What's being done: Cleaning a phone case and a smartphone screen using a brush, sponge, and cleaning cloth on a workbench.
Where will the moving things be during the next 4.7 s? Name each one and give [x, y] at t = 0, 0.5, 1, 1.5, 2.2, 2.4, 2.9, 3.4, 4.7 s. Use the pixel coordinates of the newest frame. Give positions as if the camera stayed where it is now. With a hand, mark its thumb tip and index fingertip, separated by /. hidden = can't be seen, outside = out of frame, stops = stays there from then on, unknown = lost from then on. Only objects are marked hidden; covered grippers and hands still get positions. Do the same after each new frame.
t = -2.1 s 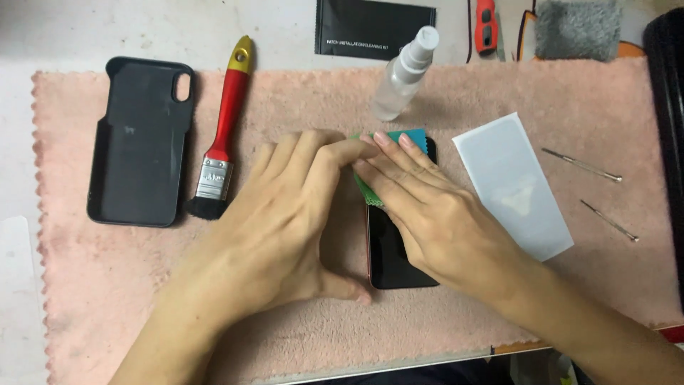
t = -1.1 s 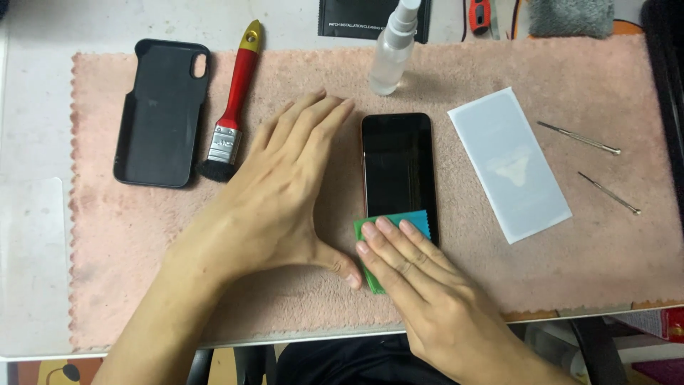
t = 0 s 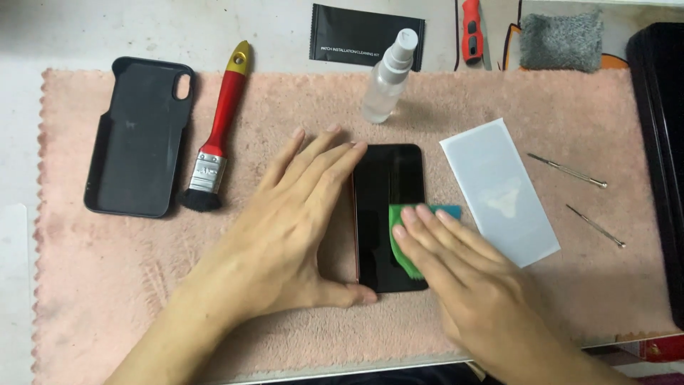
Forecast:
green and blue cleaning cloth: [421, 235] [419, 251] [414, 239] [413, 223] [407, 163] [406, 163] [411, 168] [379, 179] [393, 279]
small clear spray bottle: [388, 81] [388, 81] [388, 81] [388, 81] [388, 84] [347, 43] [289, 53] stops
left hand: [378, 306]/[363, 146] [376, 309]/[357, 144] [376, 309]/[356, 140] [376, 310]/[356, 140] [404, 117]/[382, 63] [360, 46]/[338, 26] [294, 66]/[242, 35] [376, 317]/[345, 187] [378, 326]/[351, 150]
right hand: [449, 257]/[396, 224] [450, 273]/[392, 241] [443, 266]/[386, 232] [445, 257]/[385, 218] [417, 195]/[381, 157] [416, 192]/[380, 159] [439, 190]/[394, 154] [399, 218]/[354, 182] [420, 306]/[369, 292]

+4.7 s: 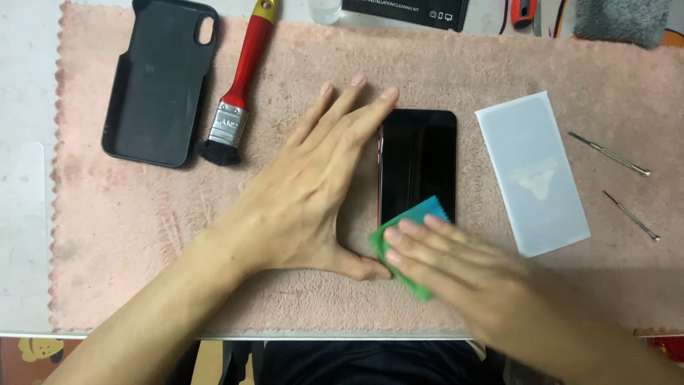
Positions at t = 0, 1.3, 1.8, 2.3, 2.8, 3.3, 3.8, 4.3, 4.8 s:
green and blue cleaning cloth: [414, 245] [518, 187] [384, 203] [391, 217] [426, 210] [407, 180] [413, 211] [425, 180] [404, 138]
left hand: [394, 290]/[386, 101] [395, 279]/[406, 92] [358, 246]/[350, 51] [356, 244]/[342, 58] [361, 245]/[350, 58] [360, 245]/[351, 59] [359, 250]/[348, 64] [360, 250]/[350, 60] [360, 247]/[353, 57]
right hand: [438, 275]/[389, 255] [548, 178]/[511, 152] [392, 235]/[361, 210] [400, 249]/[370, 228] [450, 235]/[403, 224] [416, 206]/[382, 203] [439, 224]/[393, 226] [449, 198]/[405, 199] [431, 165]/[379, 165]

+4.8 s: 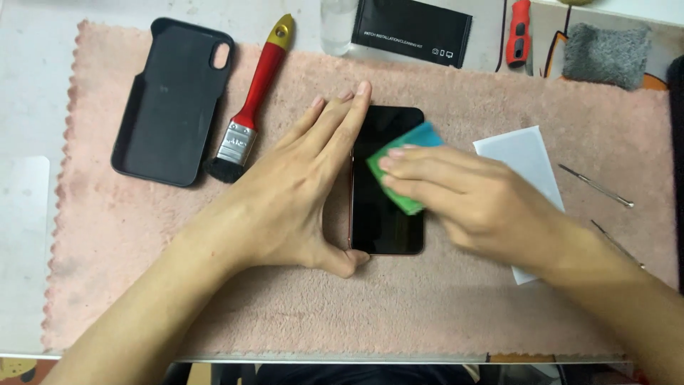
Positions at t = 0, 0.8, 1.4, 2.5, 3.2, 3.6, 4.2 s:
green and blue cleaning cloth: [408, 166] [395, 140] [395, 175] [377, 137] [402, 155] [417, 200] [434, 256]
left hand: [363, 269]/[365, 91] [364, 273]/[361, 83] [364, 269]/[352, 70] [346, 257]/[354, 237] [356, 250]/[349, 267] [364, 252]/[360, 240] [360, 257]/[336, 124]
right hand: [433, 192]/[384, 191] [420, 170]/[372, 167] [425, 189]/[372, 193] [389, 163]/[352, 147] [420, 183]/[381, 171] [440, 222]/[396, 208] [461, 286]/[409, 259]

